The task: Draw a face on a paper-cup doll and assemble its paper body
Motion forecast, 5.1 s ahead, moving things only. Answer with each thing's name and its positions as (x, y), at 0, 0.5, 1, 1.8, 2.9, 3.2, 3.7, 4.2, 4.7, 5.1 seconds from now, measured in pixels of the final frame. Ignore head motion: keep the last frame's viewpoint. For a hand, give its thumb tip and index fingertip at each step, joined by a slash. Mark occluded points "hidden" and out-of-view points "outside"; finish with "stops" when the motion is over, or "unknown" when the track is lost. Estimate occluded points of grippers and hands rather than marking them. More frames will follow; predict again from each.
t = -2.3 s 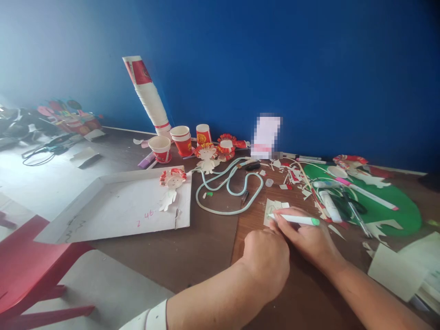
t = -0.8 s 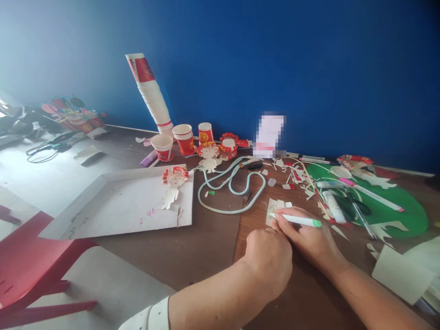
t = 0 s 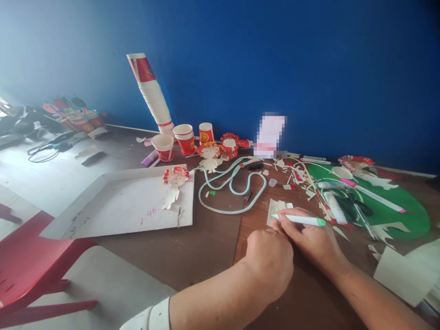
white marker with green end: (300, 219) (300, 216) (298, 216) (305, 217) (301, 224) (306, 216) (300, 197) (293, 202) (289, 200) (292, 196)
left hand: (281, 252)/(275, 233) (280, 252)/(274, 230) (281, 252)/(275, 237) (279, 252)/(275, 225) (272, 237)/(271, 216) (272, 238)/(271, 216) (274, 239)/(272, 217) (274, 238)/(271, 225) (273, 238)/(270, 227) (271, 236)/(270, 215)
right hand: (282, 217)/(280, 215) (282, 214)/(279, 212) (280, 214)/(278, 211) (285, 211)/(282, 204) (288, 219)/(282, 209) (287, 210)/(281, 206) (283, 200)/(282, 203) (278, 203)/(279, 207) (275, 203)/(279, 210) (277, 200)/(279, 205)

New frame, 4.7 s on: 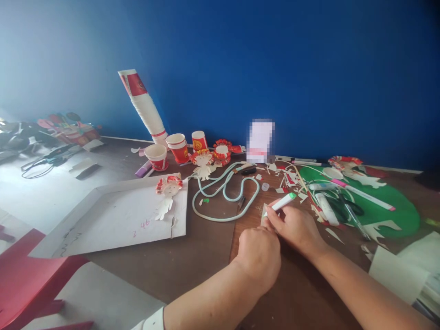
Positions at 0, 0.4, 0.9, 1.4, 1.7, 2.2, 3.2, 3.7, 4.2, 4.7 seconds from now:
white marker with green end: (280, 204) (284, 200) (286, 197) (287, 196) (288, 197) (291, 196) (291, 194) (291, 194) (309, 194) (311, 229)
left hand: (267, 244)/(265, 232) (265, 241)/(264, 220) stops
right hand: (267, 208)/(273, 214) (269, 205)/(272, 209) (271, 201)/(273, 204) (273, 200)/(274, 203) (274, 201)/(275, 203) (276, 200)/(278, 205) (277, 198)/(281, 204) (277, 197)/(283, 205) (291, 192)/(288, 193) (294, 221)/(288, 207)

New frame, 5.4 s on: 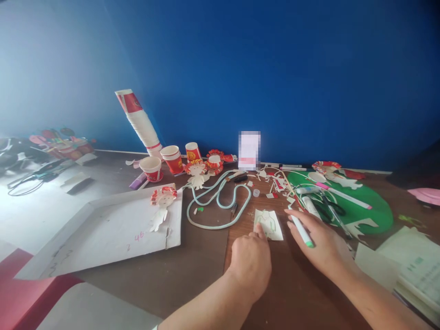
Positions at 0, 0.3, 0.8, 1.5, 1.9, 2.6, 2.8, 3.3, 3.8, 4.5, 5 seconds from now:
white marker with green end: (302, 231) (298, 230) (305, 227) (323, 227) (323, 227) (323, 222) (318, 209) (303, 191) (301, 196) stops
small square of white paper: (268, 225) (268, 225) (274, 220) (286, 211) (286, 210) (288, 206) (286, 194) (275, 177) (275, 181) (275, 179) (275, 178)
white paper doll body cutout: (266, 222) (266, 222) (268, 217) (252, 213) (252, 212) hidden hidden hidden hidden hidden hidden
left hand: (255, 248)/(257, 224) (255, 246)/(257, 223) (259, 242)/(259, 221) (254, 237)/(253, 229) (255, 232)/(259, 218) (279, 221)/(277, 208) (286, 203)/(282, 203) (277, 186)/(273, 185) (276, 191)/(272, 189) (275, 189)/(269, 187) (274, 188)/(269, 186)
right hand: (292, 223)/(287, 211) (284, 222)/(282, 216) (288, 219)/(288, 213) (305, 213)/(306, 208) (307, 214)/(308, 207) (308, 210)/(308, 202) (305, 197)/(305, 187) (290, 181)/(290, 178) (287, 185)/(288, 182) (287, 185)/(288, 180) (284, 187)/(288, 179)

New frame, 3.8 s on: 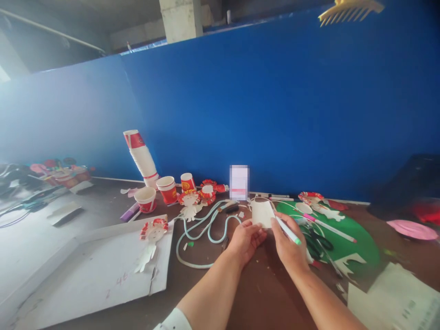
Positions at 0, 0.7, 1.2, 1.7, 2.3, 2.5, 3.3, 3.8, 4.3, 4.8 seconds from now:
left hand: (263, 224)/(260, 222) (262, 222)/(258, 220) (262, 221)/(257, 219) (267, 224)/(263, 215) (267, 225)/(262, 217) (267, 226)/(263, 217) (269, 227)/(264, 220) (269, 229)/(264, 221) (269, 229)/(264, 220) (249, 222)/(248, 210)

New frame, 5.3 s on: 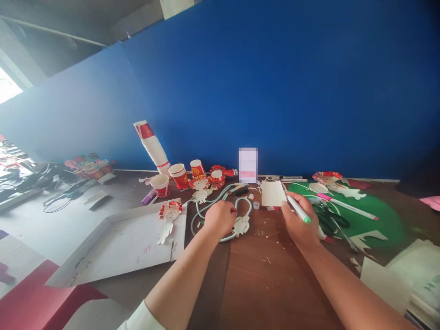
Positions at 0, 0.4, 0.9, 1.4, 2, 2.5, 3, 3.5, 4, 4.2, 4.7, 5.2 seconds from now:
white marker with green end: (298, 208) (296, 208) (295, 209) (293, 211) (289, 211) stops
small square of white paper: (273, 193) (271, 195) (271, 196) (269, 195) (266, 198) stops
white paper doll body cutout: (241, 225) (241, 226) (247, 223) (252, 199) (263, 195) stops
left hand: (234, 213)/(238, 215) (241, 219)/(240, 217) (247, 215)/(243, 214) (249, 194)/(244, 198) (257, 196)/(256, 197) (257, 197)/(247, 189) (261, 200)/(253, 191) (261, 200)/(255, 194) stops
right hand: (284, 201)/(287, 193) (282, 202)/(283, 196) (282, 202)/(283, 196) (278, 204)/(280, 196) (274, 205)/(275, 197) (274, 204)/(274, 197) (271, 204)/(274, 198) stops

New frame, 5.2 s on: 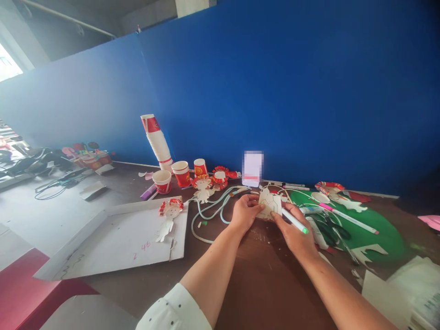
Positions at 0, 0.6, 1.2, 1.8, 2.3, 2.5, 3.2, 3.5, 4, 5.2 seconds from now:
white marker with green end: (294, 220) (301, 219) (300, 220) (303, 220) (305, 222) (303, 221) (304, 220) (299, 219) stops
small square of white paper: (272, 206) (275, 214) (274, 213) (273, 213) (273, 213) (272, 213) (272, 215) stops
white paper doll body cutout: (268, 203) (272, 211) (271, 208) (270, 208) (270, 209) (269, 208) (269, 211) stops
left hand: (268, 206)/(259, 200) (274, 210)/(264, 203) (276, 207)/(272, 206) (274, 206)/(271, 207) (273, 205)/(269, 206) (273, 205)/(269, 206) (274, 207)/(270, 207) (274, 208)/(271, 208) stops
right hand: (273, 212)/(277, 205) (278, 208)/(281, 205) (278, 209)/(281, 203) (284, 207)/(282, 202) (286, 208)/(283, 202) (285, 207)/(284, 202) (284, 209)/(281, 203) (279, 212)/(277, 208) stops

